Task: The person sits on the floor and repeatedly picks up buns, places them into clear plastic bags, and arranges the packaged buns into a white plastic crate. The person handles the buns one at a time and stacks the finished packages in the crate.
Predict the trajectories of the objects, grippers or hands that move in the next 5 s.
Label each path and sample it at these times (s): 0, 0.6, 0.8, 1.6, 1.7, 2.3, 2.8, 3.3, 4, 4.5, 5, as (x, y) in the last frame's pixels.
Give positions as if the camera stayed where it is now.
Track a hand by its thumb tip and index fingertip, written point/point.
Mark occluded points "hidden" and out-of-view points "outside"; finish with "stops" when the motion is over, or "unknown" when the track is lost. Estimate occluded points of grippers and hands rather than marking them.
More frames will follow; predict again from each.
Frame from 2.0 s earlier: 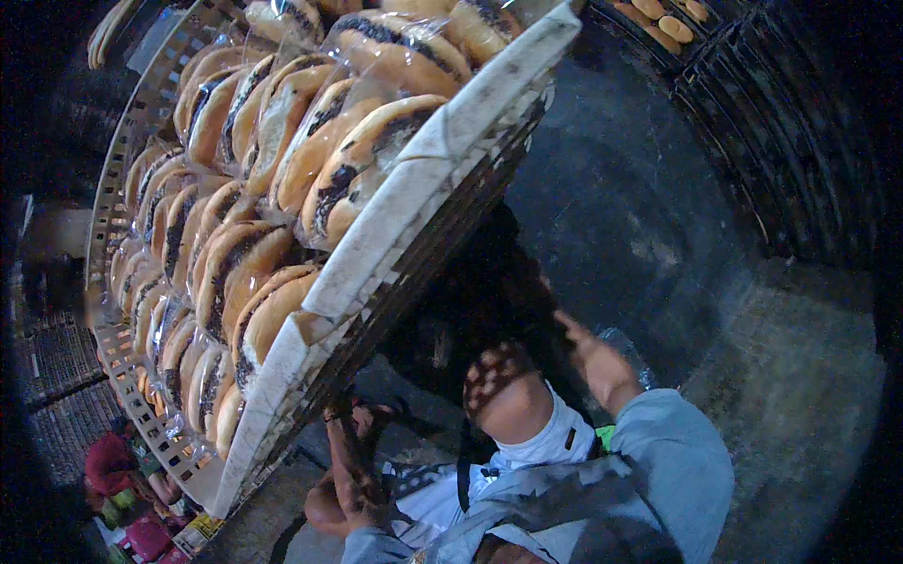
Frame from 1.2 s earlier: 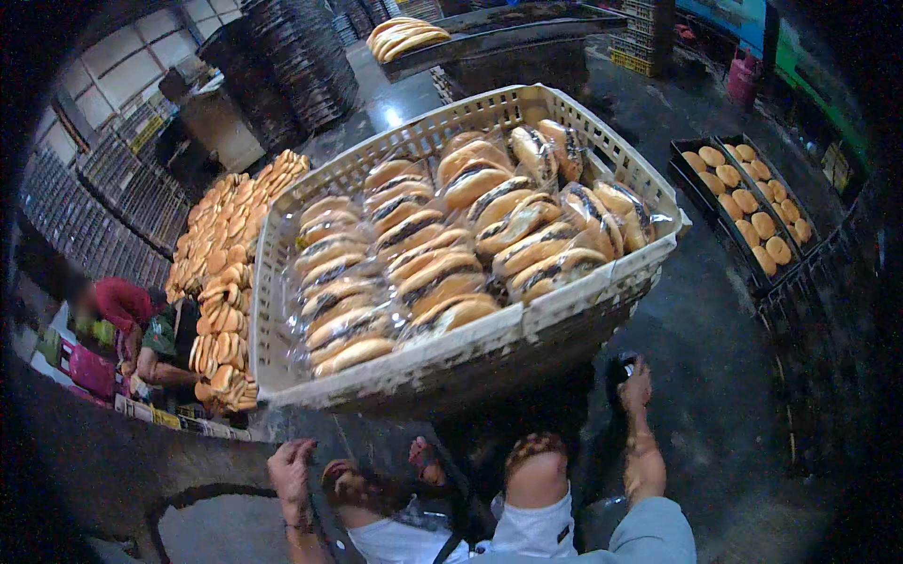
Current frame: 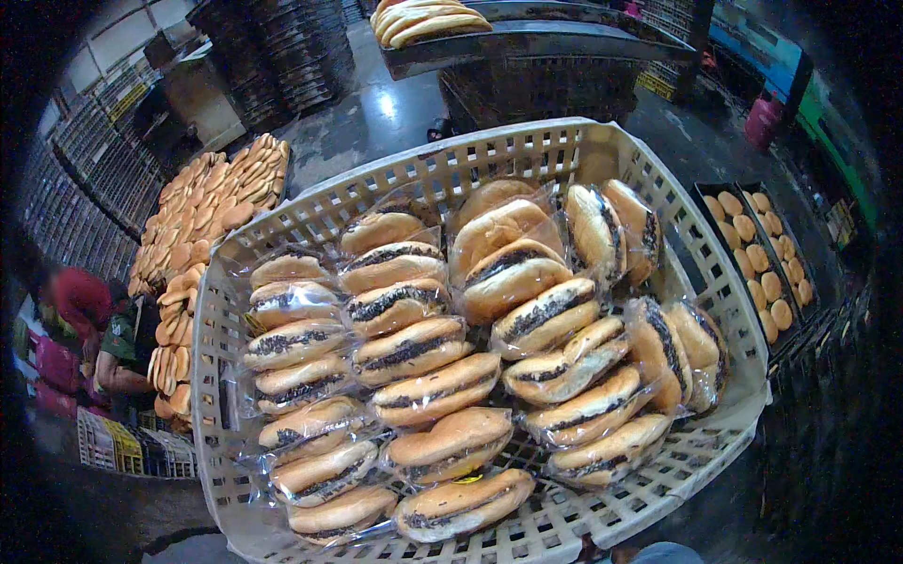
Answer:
filled bun in clear bag: (291, 269) (291, 269) (291, 269) (291, 269) (291, 269) (291, 269) (301, 256) (177, 194) (551, 561) (507, 543) (545, 555)
left hand: (460, 509)/(453, 498) (507, 527)/(493, 514) (537, 539)/(520, 524) outside outside outside/(388, 561) (280, 243)/(284, 233) (120, 208)/(126, 202) outside outside/(477, 562) outside
right hand: (553, 495)/(555, 490) (601, 491)/(597, 487) (617, 476)/(606, 473) (675, 461)/(672, 446) (666, 467)/(663, 451) (643, 508)/(641, 498) (556, 538)/(546, 532) (577, 545)/(568, 534) outside/(554, 552) outside/(587, 554) (614, 552)/(603, 531)

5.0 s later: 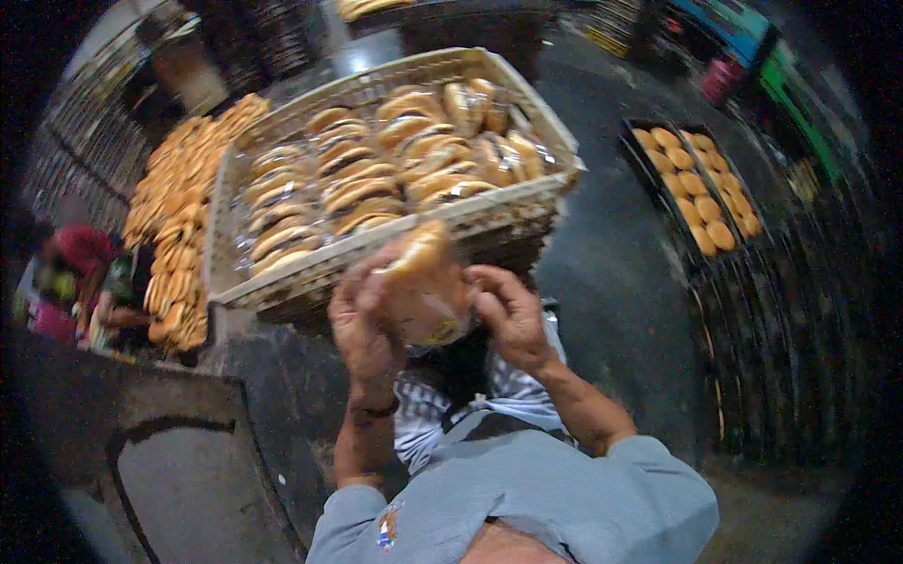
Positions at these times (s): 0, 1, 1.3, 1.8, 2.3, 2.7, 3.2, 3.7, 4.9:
filled bun in clear bag: (420, 285) (449, 278) (456, 291) (457, 326) (453, 360) (460, 367) (459, 362) (473, 345) (513, 298)
left hand: (372, 287)/(387, 258) (400, 274)/(405, 265) (425, 312)/(425, 296) (422, 291)/(425, 270) (441, 317)/(447, 322) (459, 336)/(458, 324) (460, 336)/(456, 321) (466, 328)/(464, 301) (512, 319)/(500, 303)
right hand: (479, 293)/(468, 277) (454, 299)/(490, 220) (450, 321)/(472, 239) (467, 311)/(466, 287) (470, 350)/(454, 330) (476, 356)/(465, 339) (475, 324)/(491, 308) (493, 320)/(478, 305) (522, 307)/(532, 293)

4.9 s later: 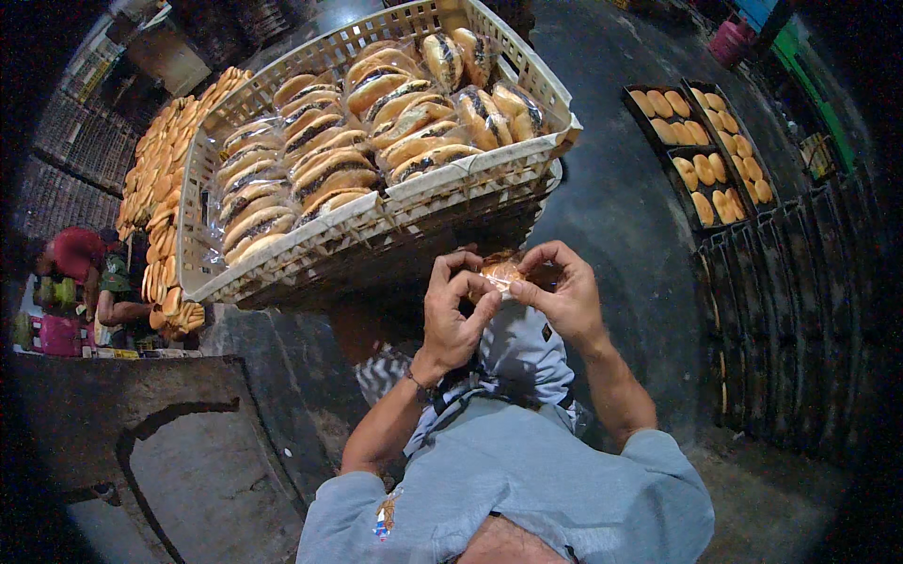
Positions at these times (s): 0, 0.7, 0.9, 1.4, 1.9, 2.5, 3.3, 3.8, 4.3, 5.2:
filled bun in clear bag: (502, 274) (437, 320) (430, 334) (436, 340) (440, 340) (440, 294) (400, 330) (387, 319) (361, 278) (217, 112)
left hand: (500, 299)/(487, 280) (374, 276)/(412, 271) (365, 293)/(401, 288) (388, 292)/(409, 288) (398, 308)/(417, 299) (403, 278)/(430, 233) (381, 304)/(385, 234) (363, 302)/(382, 253) (304, 246)/(348, 227) (247, 140)/(250, 135)
right hand: (511, 286)/(523, 269) (558, 300)/(560, 302) (545, 313)/(550, 318) (553, 318)/(554, 322) (552, 337)/(560, 340) (589, 273)/(577, 218) (476, 350)/(426, 253) (462, 327)/(411, 297) (441, 311)/(390, 287) (244, 108)/(233, 91)

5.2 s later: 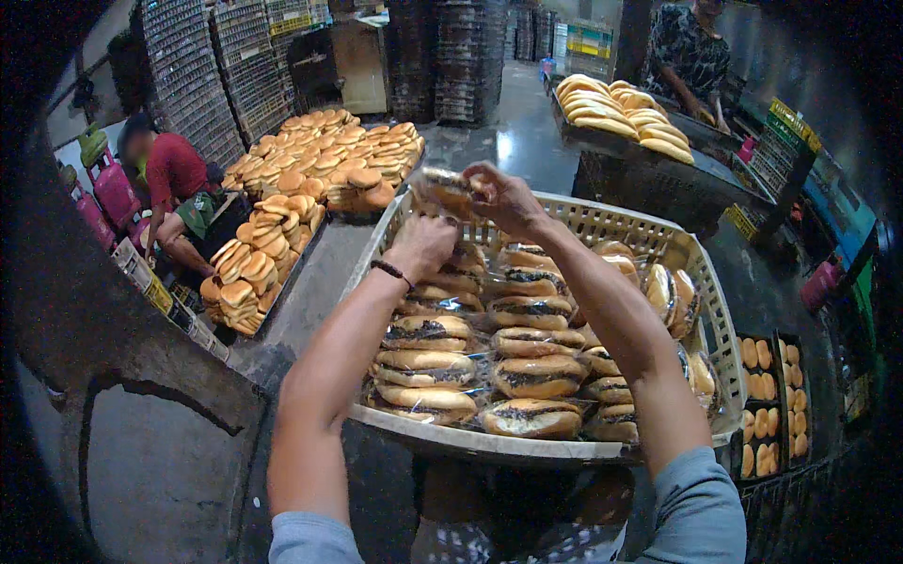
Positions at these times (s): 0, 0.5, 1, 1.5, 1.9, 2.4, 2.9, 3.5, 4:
filled bun in clear bag: (449, 193) (488, 224) (475, 253) stops
filled bun in clear bag: (459, 259) (468, 246) (487, 163) (640, 559) outside outside outside outside outside
left hand: (450, 241)/(453, 237) (446, 245)/(454, 239) (414, 141)/(409, 142) (519, 517)/(520, 449) outside/(570, 472) outside/(616, 487) outside/(628, 504) outside/(643, 515) outside/(629, 532)
right hand: (473, 210)/(470, 183) (515, 248)/(501, 230) (714, 432)/(721, 404) (615, 501)/(616, 489) (637, 525)/(630, 507) (670, 518)/(634, 509) (698, 520)/(677, 514) outside/(691, 509) (630, 557)/(648, 537)

